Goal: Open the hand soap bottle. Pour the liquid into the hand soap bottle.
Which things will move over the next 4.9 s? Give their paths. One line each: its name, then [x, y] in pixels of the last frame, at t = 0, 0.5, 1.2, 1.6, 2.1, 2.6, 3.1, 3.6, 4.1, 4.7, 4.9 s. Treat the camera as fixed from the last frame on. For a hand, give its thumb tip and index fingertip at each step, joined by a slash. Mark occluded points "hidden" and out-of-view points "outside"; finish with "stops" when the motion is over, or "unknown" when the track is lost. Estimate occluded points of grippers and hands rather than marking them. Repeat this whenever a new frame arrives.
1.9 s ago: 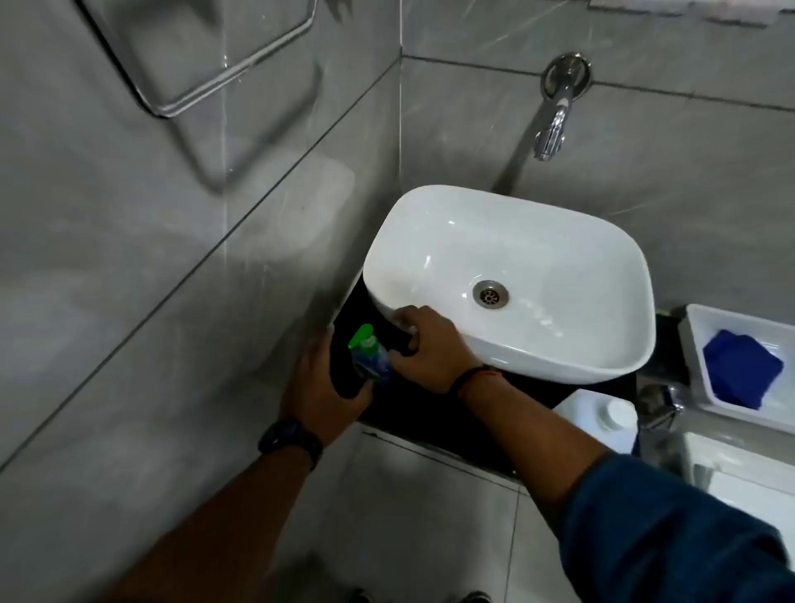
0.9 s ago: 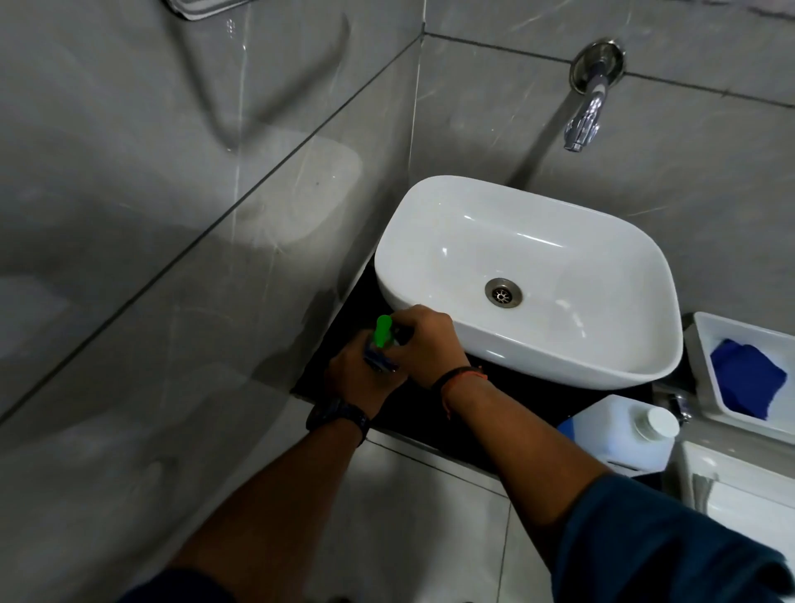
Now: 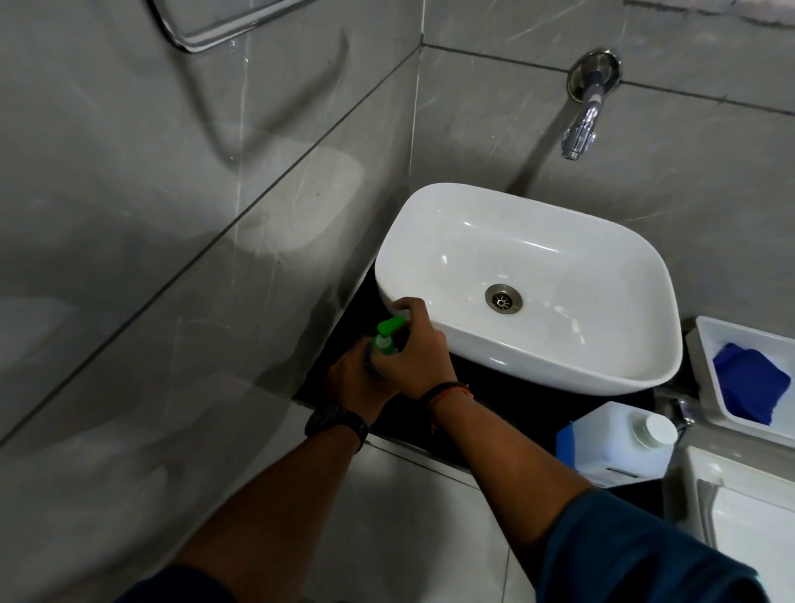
clear hand soap bottle: [373, 362] [372, 360] [381, 363] [384, 361] [382, 362] [386, 366] [391, 370] stops
green pump cap: [386, 337] [381, 339] [388, 316] [443, 325] [441, 399] [515, 449] stops
large refill bottle of blue soap: [616, 445] [616, 445] [616, 445] [616, 445] [616, 445] [616, 445] [605, 443] [607, 444] [607, 441] [591, 444] [590, 442]
small white screw cap: [658, 431] [658, 431] [658, 431] [658, 431] [658, 431] [658, 431] [658, 431] [659, 434] [669, 438] [534, 440] [520, 447]
left hand: [394, 368]/[380, 350] [392, 368]/[382, 347] [401, 367]/[384, 360] [411, 378]/[382, 347] [411, 378]/[374, 339] [482, 349]/[437, 299] [650, 457]/[641, 394] [673, 457]/[648, 417] [692, 470]/[660, 401] [533, 452]/[527, 428] [518, 458]/[515, 434]
right hand: [373, 349]/[390, 310] [374, 352]/[389, 313] [381, 322]/[390, 309] [439, 344]/[440, 315] [448, 410]/[445, 385] [528, 353]/[539, 331] [628, 490]/[658, 414] [608, 477]/[638, 426] [619, 475]/[643, 429] [607, 482]/[632, 426] [603, 478]/[629, 423]

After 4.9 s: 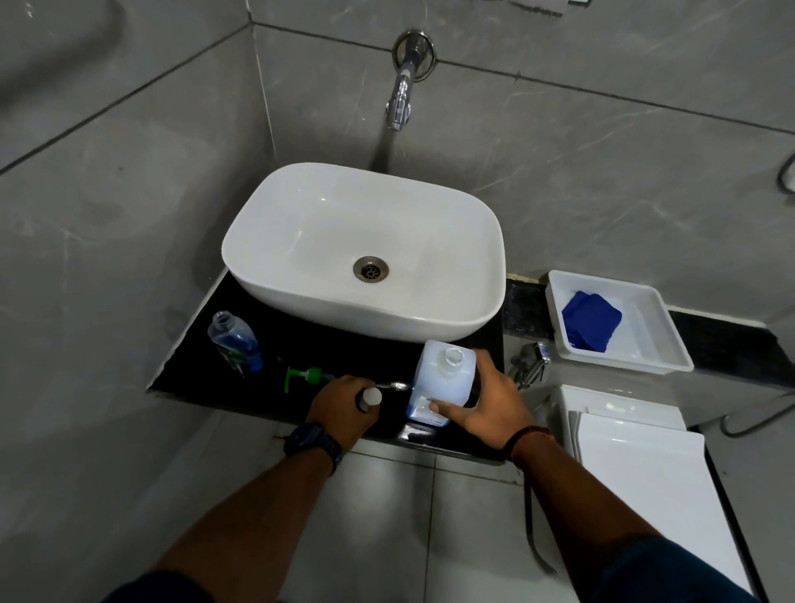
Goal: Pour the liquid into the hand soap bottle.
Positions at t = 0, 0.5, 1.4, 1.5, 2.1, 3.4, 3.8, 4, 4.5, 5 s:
clear hand soap bottle: [236, 343] [236, 343] [269, 288] [288, 253] [368, 80] outside outside outside outside outside
large refill bottle of blue soap: [441, 384] [441, 384] [428, 281] [432, 229] outside outside outside outside outside outside
left hand: [375, 408]/[373, 388] [316, 379]/[270, 384] [307, 301]/[260, 267] [336, 267]/[274, 225] [456, 96]/[338, 12] [495, 15]/outside [486, 5]/outside outside outside outside
right hand: [429, 407]/[454, 357] [429, 409]/[454, 363] [396, 289]/[442, 249] [402, 229]/[455, 174] [548, 23]/outside outside outside outside outside outside

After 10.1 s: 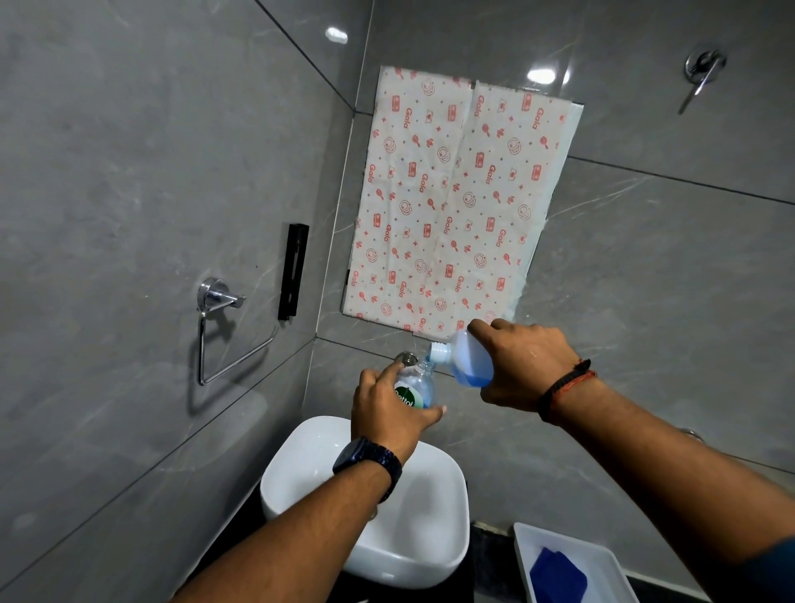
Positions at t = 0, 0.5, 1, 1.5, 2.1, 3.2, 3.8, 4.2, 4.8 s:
right hand: [482, 387]/[472, 332] [480, 385]/[470, 330] [483, 380]/[474, 326] [488, 371]/[479, 317] stops

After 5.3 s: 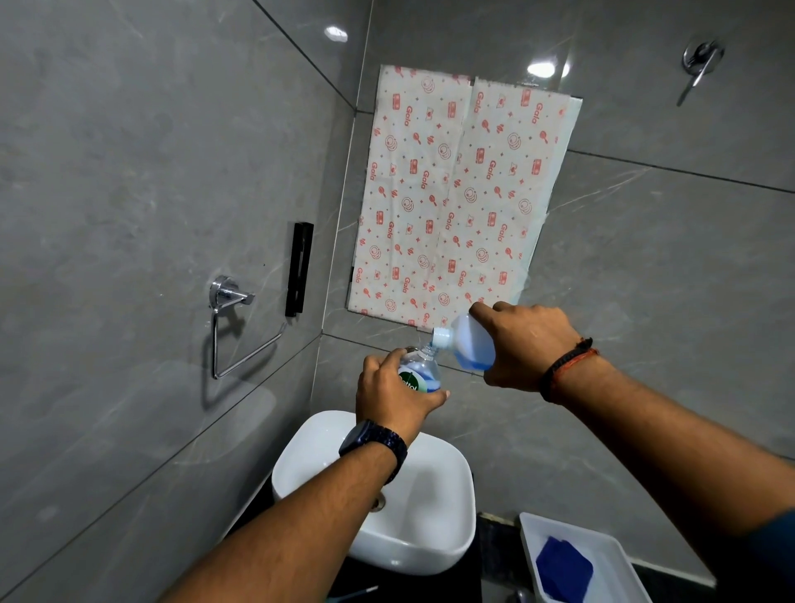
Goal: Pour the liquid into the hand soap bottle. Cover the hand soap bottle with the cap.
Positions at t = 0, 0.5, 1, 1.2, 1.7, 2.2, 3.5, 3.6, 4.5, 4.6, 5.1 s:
clear hand soap bottle: [419, 374] [419, 372] [418, 372] [416, 372] [354, 417] [265, 557] [272, 561] [271, 561] [316, 520] [321, 516] [332, 509]
green pump cap: [348, 596] [348, 596] [348, 596] [348, 596] [348, 596] [348, 596] [307, 544] [307, 551] [341, 432] [333, 436] [331, 448]
large refill bottle of blue soap: [472, 342] [472, 340] [469, 340] [468, 342] [449, 421] [414, 583] [409, 589] stops
left hand: [450, 390]/[407, 349] [450, 387]/[408, 348] [448, 387]/[409, 348] [447, 386]/[407, 349] [382, 426]/[343, 397] [293, 568]/[270, 539] [294, 580]/[266, 539] [293, 579]/[268, 539] [334, 536]/[316, 496] [338, 530]/[323, 491] [350, 530]/[333, 481]
right hand: [485, 366]/[476, 312] [487, 361]/[476, 310] [484, 362]/[472, 311] [479, 369]/[474, 317] [432, 429]/[467, 398] [403, 599]/[434, 564] outside/[311, 594] outside/[309, 600] [343, 441]/[345, 431] [337, 452]/[339, 442] [325, 484]/[345, 473]

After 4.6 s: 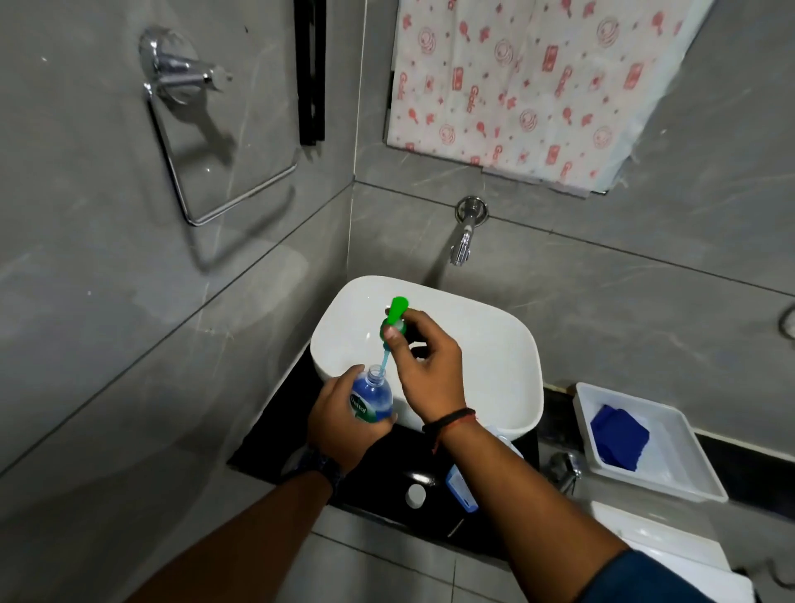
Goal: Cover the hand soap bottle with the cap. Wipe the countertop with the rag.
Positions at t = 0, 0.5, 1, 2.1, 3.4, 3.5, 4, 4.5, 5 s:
clear hand soap bottle: [370, 398] [384, 394] [391, 387] [394, 381] [329, 397] [320, 403] [305, 417] [311, 412] hidden
green pump cap: [394, 326] [397, 357] [406, 347] [406, 342] [329, 370] [320, 377] [303, 399] [308, 399] hidden
left hand: [392, 414]/[370, 370] [407, 418]/[382, 361] [411, 414]/[386, 352] [417, 406]/[388, 345] [359, 415]/[333, 379] [350, 424]/[323, 383] [333, 437]/[307, 398] [352, 405]/[313, 371] [364, 413]/[336, 377]
right hand: [387, 330]/[389, 317] [374, 369]/[399, 356] [385, 364]/[418, 308] [384, 358]/[420, 300] [372, 404]/[394, 396] [361, 433]/[377, 418] [324, 469]/[345, 424] [367, 433]/[382, 407] [494, 438]/[515, 415]

